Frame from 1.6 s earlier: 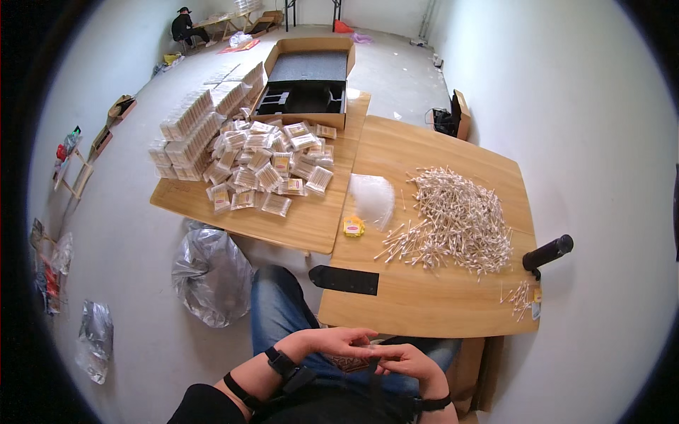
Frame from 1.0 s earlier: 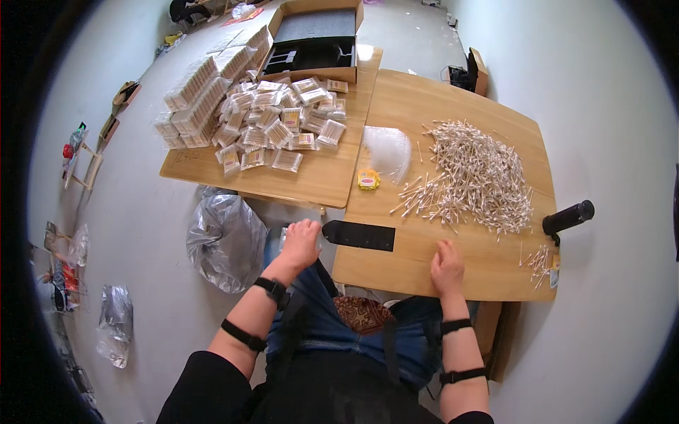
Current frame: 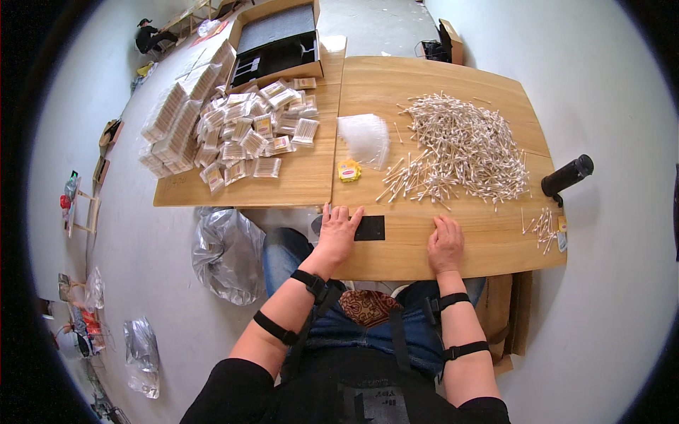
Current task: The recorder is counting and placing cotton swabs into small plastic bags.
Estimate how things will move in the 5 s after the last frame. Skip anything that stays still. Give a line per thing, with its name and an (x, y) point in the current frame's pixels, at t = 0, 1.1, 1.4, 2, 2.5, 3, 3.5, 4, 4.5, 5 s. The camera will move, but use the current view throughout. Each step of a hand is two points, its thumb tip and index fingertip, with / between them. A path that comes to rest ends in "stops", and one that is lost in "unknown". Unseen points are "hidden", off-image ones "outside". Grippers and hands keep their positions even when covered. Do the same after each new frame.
bunch of cotton swabs: hidden hidden hidden (395, 220) (395, 240) stops
left hand: (346, 232)/(359, 209) (385, 238)/(382, 217) (383, 240)/(378, 221) (384, 238)/(379, 215) (388, 243)/(384, 219) (387, 246)/(388, 235) (383, 241)/(384, 230) (387, 241)/(385, 221) (386, 242)/(384, 235) (383, 239)/(381, 230)
right hand: (436, 232)/(437, 218) (380, 194)/(384, 173) (416, 214)/(417, 203) (401, 223)/(404, 221) (413, 209)/(416, 207) (440, 211)/(451, 209) (417, 227)/(420, 224) (406, 218)/(403, 210) (390, 194)/(396, 191) (403, 226)/(405, 223)

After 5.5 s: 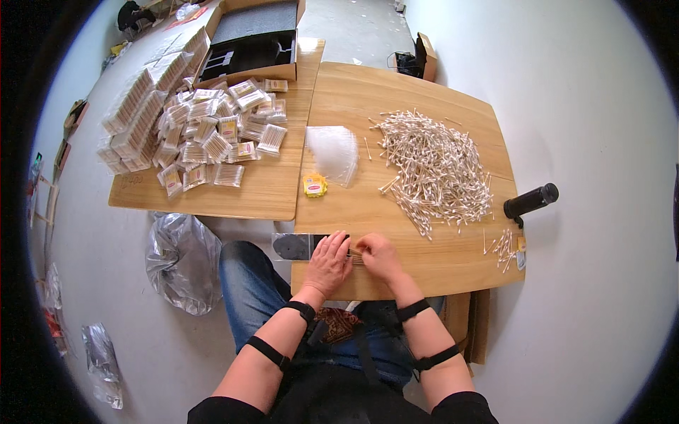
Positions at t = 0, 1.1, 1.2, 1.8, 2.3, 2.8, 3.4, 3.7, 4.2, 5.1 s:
right hand: (361, 252)/(358, 246) (378, 235)/(375, 229) (380, 227)/(379, 220) (359, 236)/(365, 231) (366, 240)/(367, 238) (366, 253)/(370, 252) (377, 241)/(378, 238) (376, 243)/(379, 241) (368, 241)/(369, 240) (356, 263)/(365, 235)

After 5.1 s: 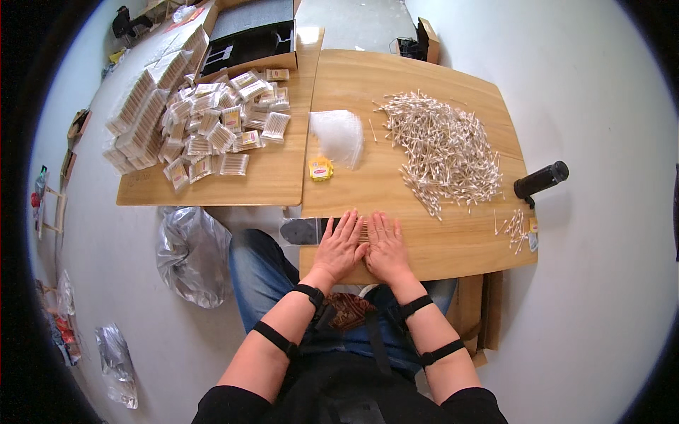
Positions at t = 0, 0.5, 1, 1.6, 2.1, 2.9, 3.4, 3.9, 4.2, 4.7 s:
right hand: (365, 247)/(372, 218) (364, 242)/(371, 217) (364, 245)/(366, 219) (422, 219)/(428, 213) (401, 219)/(403, 216) (400, 227)/(403, 223) (394, 222)/(394, 221) (390, 224)/(386, 223) (384, 224)/(379, 223) (378, 248)/(391, 221)

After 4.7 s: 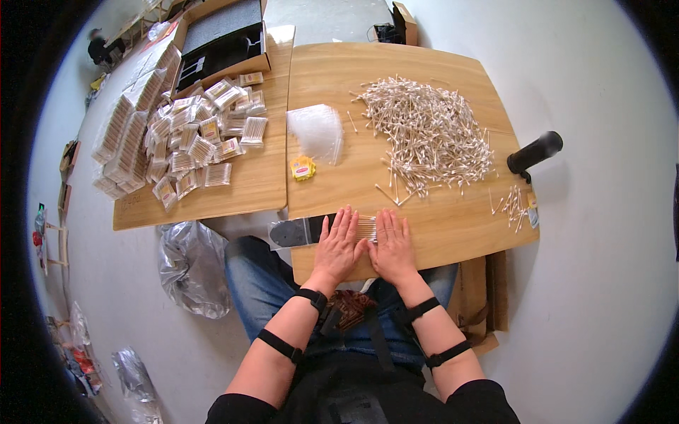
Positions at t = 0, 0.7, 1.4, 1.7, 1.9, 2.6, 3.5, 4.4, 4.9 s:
right hand: (372, 240)/(382, 212) (362, 241)/(369, 213) (382, 240)/(378, 237) (382, 240)/(377, 234) (382, 239)/(377, 233) (381, 238)/(375, 231) (381, 235)/(375, 224) (375, 232)/(374, 218) (389, 216)/(385, 204)

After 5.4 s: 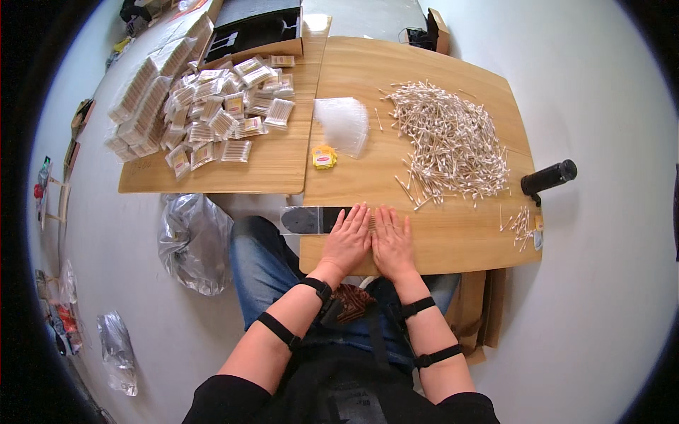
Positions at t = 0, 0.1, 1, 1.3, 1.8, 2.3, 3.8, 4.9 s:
bunch of cotton swabs: (371, 223) (371, 221) (348, 219) (328, 216) (323, 219) (319, 219) (310, 218) (315, 219)
left hand: (369, 235)/(367, 211) (368, 233)/(366, 209) (320, 219)/(316, 220) (322, 219)/(317, 222) (294, 207)/(284, 201) (303, 205)/(300, 206) (336, 226)/(332, 209) (375, 231)/(373, 225)

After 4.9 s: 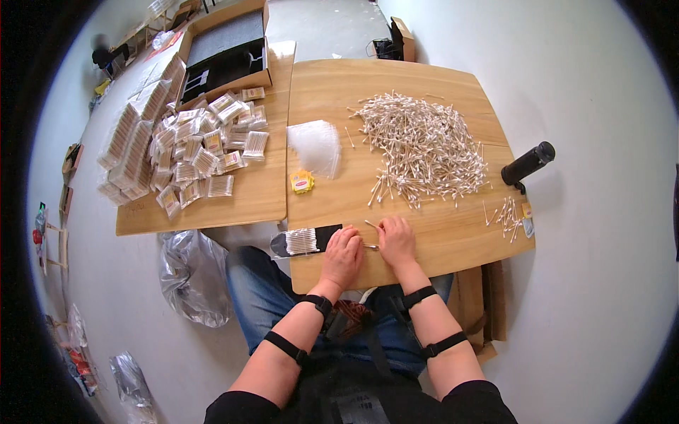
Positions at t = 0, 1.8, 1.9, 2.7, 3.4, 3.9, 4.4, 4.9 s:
left hand: (361, 245)/(359, 239) (362, 243)/(357, 227) (362, 243)/(357, 226) (361, 242)/(358, 230) (359, 241)/(356, 237) (355, 242)/(354, 233) (356, 243)/(355, 231) (357, 242)/(351, 223)
right hand: (378, 229)/(383, 226) (375, 221)/(379, 220) (374, 222)/(378, 221) (376, 226)/(381, 220) (386, 224)/(383, 220) (380, 238)/(376, 237) (376, 175)/(376, 172) (365, 228)/(366, 226)

